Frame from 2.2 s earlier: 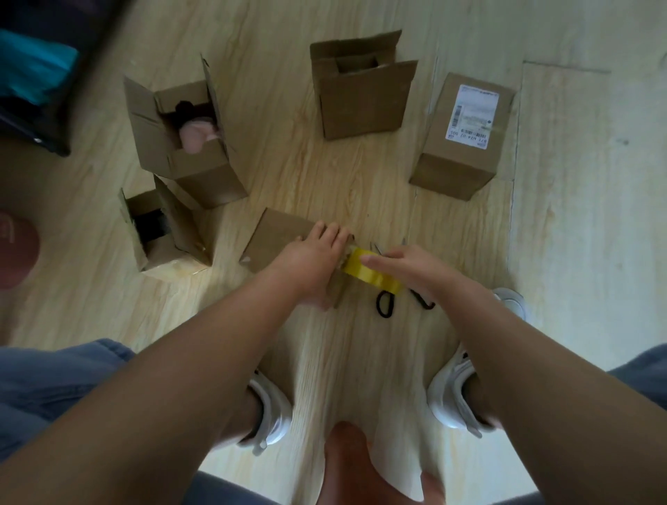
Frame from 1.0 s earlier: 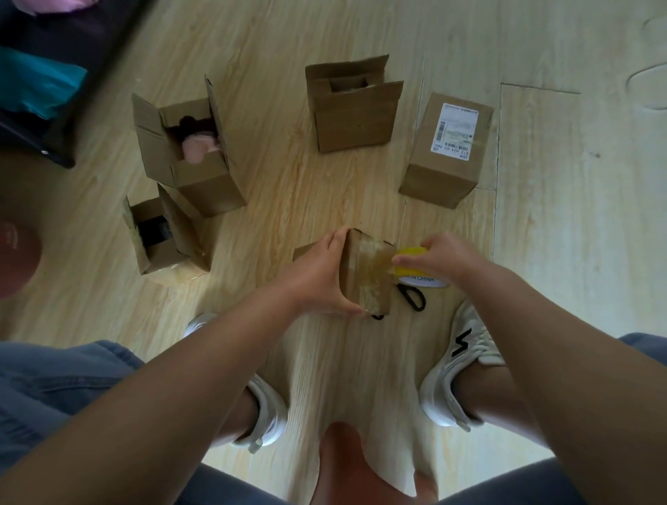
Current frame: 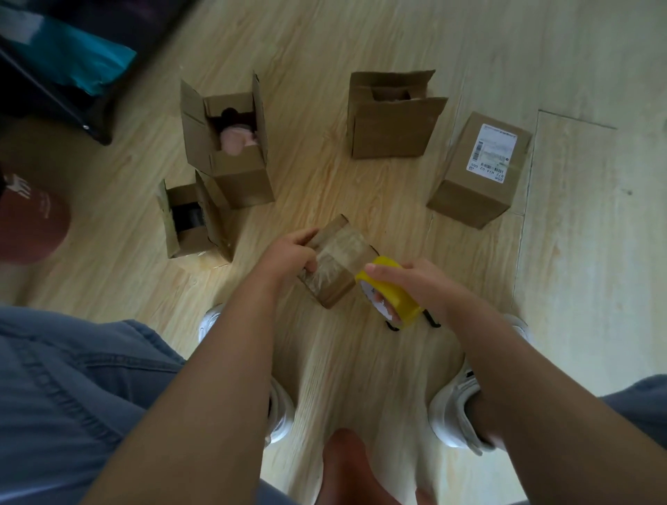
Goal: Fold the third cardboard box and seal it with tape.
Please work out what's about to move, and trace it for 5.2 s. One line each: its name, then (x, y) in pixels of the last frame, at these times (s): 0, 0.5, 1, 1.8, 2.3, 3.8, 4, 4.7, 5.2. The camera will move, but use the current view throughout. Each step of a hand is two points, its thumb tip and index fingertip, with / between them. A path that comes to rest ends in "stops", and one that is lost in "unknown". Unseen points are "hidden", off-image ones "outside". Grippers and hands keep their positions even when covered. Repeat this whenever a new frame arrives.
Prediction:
cardboard box with blue-marked shipping label: (336, 260) (328, 249) (334, 249) (332, 240) (331, 234) (338, 265) (341, 265) (338, 257) (341, 256)
yellow tape roll: (388, 292) (365, 276) (370, 300) (364, 290) (366, 263) (354, 243) (383, 265) (401, 316) (387, 318)
left hand: (310, 267)/(321, 227) (317, 239)/(310, 212) (320, 235)/(317, 209) (336, 239)/(334, 209) (323, 266)/(325, 193) (334, 273)/(314, 242) (337, 272)/(322, 240) (330, 262)/(321, 228) (331, 262)/(322, 227)
right hand: (364, 263)/(375, 297) (348, 241)/(353, 278) (352, 262)/(357, 297) (349, 253)/(356, 281) (348, 262)/(351, 270) (339, 223)/(355, 242) (362, 242)/(382, 263) (388, 281)/(409, 298) (382, 285)/(392, 318)

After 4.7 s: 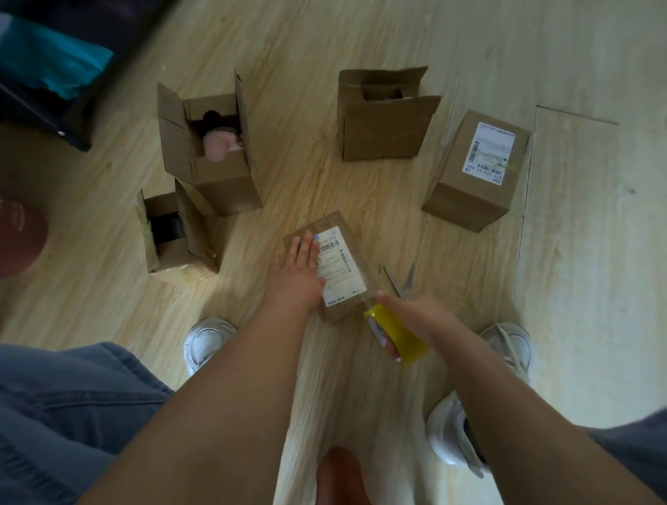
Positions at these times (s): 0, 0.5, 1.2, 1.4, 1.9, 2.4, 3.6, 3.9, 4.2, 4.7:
cardboard box with blue-marked shipping label: (329, 267) (332, 266) (334, 266) (332, 264) (325, 252) (323, 243) (285, 264) (283, 268) (278, 274) (282, 276)
yellow tape roll: (395, 333) (380, 335) (383, 333) (383, 329) (381, 320) (377, 312) (368, 268) stops
left hand: (321, 273)/(311, 236) (322, 272)/(312, 236) (347, 260)/(333, 220) (346, 257)/(331, 219) (341, 268)/(339, 234) (333, 288)/(352, 251) (331, 282)/(317, 253) (327, 280)/(317, 253) (325, 278)/(312, 252) (327, 282)/(315, 257)
right hand: (380, 295)/(403, 312) (375, 297)/(386, 332) (372, 297)/(386, 327) (372, 294)/(387, 324) (371, 285)/(385, 318) (365, 275)/(382, 303) (361, 255)/(370, 257) (362, 255)/(373, 251) (414, 271)/(422, 276) (389, 321)/(427, 315)

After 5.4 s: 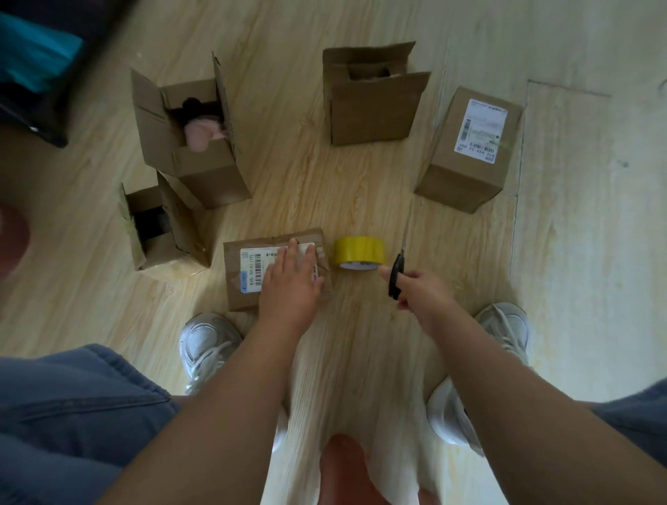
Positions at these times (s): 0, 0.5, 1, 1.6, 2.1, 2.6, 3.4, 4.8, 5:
yellow tape roll: (360, 252) (360, 252) (360, 252) (360, 252) (360, 252) (360, 252) (368, 251) (377, 248) (377, 247)
black-handled scissors: (398, 269) (345, 338) (319, 299) (327, 292) (340, 304) (362, 300) (383, 272) (414, 270) (410, 265)
left hand: (318, 271)/(307, 240) (311, 280)/(303, 243) (312, 279)/(303, 244) (311, 281)/(302, 245) (310, 280)/(302, 244) (310, 280)/(302, 244) (345, 265)/(355, 238) (367, 236)/(360, 236) (357, 239)/(362, 248)
right hand: (380, 268)/(387, 281) (337, 305)/(344, 341) (317, 279)/(319, 317) (324, 280)/(337, 306) (332, 283)/(347, 316) (350, 276)/(361, 309) (367, 264)/(372, 298) (416, 299)/(418, 307) (399, 283)/(411, 256)

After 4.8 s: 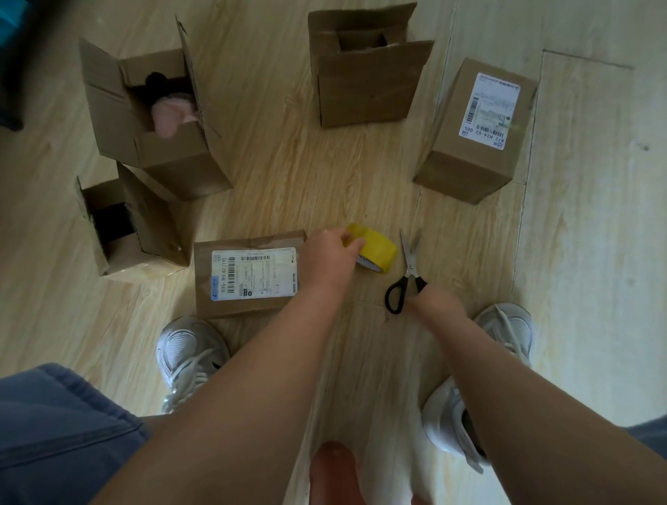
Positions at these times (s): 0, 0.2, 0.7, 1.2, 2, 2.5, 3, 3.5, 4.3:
cardboard box with blue-marked shipping label: (251, 274) (251, 274) (251, 274) (251, 274) (264, 271) (297, 268) (299, 267) (310, 277) (315, 248)
yellow tape roll: (370, 248) (370, 247) (380, 263) (399, 267) (403, 279) (422, 281) stops
left hand: (359, 235)/(351, 234) (347, 238)/(353, 248) (363, 245)/(369, 247) (367, 252)/(373, 239) (300, 300)/(287, 221) (335, 294)/(320, 241) (334, 293)/(320, 240) (289, 264)/(248, 233) (305, 265)/(288, 255)
right hand: (412, 300)/(415, 309) (394, 285)/(407, 255) (358, 276)/(375, 272) (379, 289)/(393, 277) (402, 272)/(399, 257) (338, 249)/(341, 224) (344, 242)/(330, 238) (329, 241)/(343, 222) (345, 264)/(362, 271)

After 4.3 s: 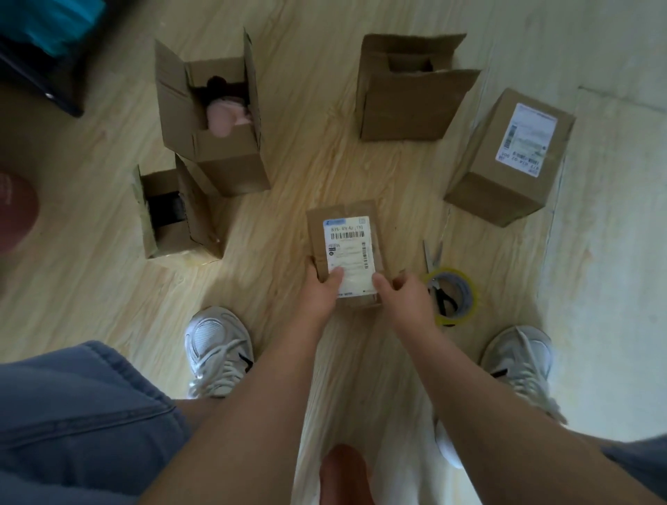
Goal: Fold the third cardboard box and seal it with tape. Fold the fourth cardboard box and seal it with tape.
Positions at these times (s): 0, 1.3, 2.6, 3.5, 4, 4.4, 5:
cardboard box with blue-marked shipping label: (347, 253) (377, 248) (370, 238) (407, 220) (506, 154) (533, 132) (544, 126)
left hand: (338, 268)/(320, 258) (349, 261)/(333, 239) (312, 218)/(335, 246) (378, 217)/(350, 216) (513, 163)/(506, 115) (523, 157)/(526, 118) (390, 129)/(393, 103)
right hand: (376, 272)/(390, 280) (425, 282)/(401, 272) (428, 255)/(435, 226) (485, 206)/(466, 228) (598, 161)/(583, 177) (594, 154)/(587, 157) (508, 102)/(507, 86)

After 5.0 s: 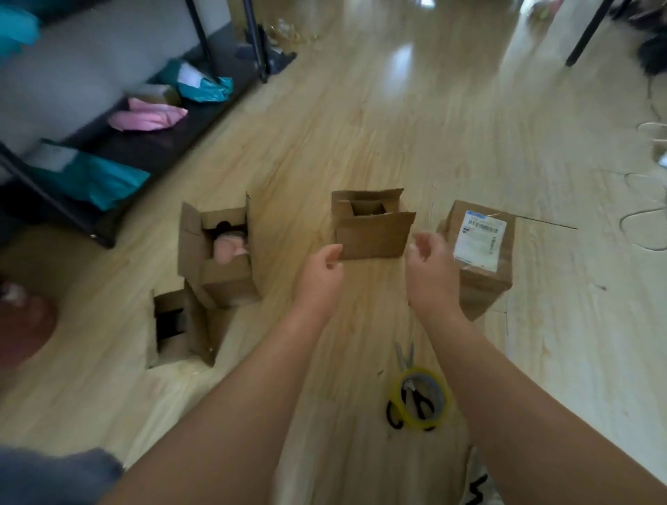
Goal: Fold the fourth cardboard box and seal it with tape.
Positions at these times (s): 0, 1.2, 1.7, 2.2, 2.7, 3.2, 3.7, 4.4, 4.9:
small cardboard box with black item: (182, 327) (185, 333) (258, 339) (346, 346) (340, 358) (346, 358) (315, 337) (315, 342) (325, 348)
left hand: (337, 261)/(340, 243) (158, 353)/(150, 350) (233, 353)/(224, 354) (319, 365)/(317, 352) (306, 373)/(300, 348) (321, 379)/(311, 354) (317, 372)/(310, 345) (304, 374)/(311, 350) (277, 369)/(277, 349)
right hand: (414, 242)/(415, 230) (184, 340)/(192, 318) (268, 340)/(266, 317) (370, 361)/(370, 340) (379, 379)/(379, 355) (384, 375)/(382, 360) (364, 358)/(341, 327) (327, 383)/(332, 343) (347, 350)/(352, 342)

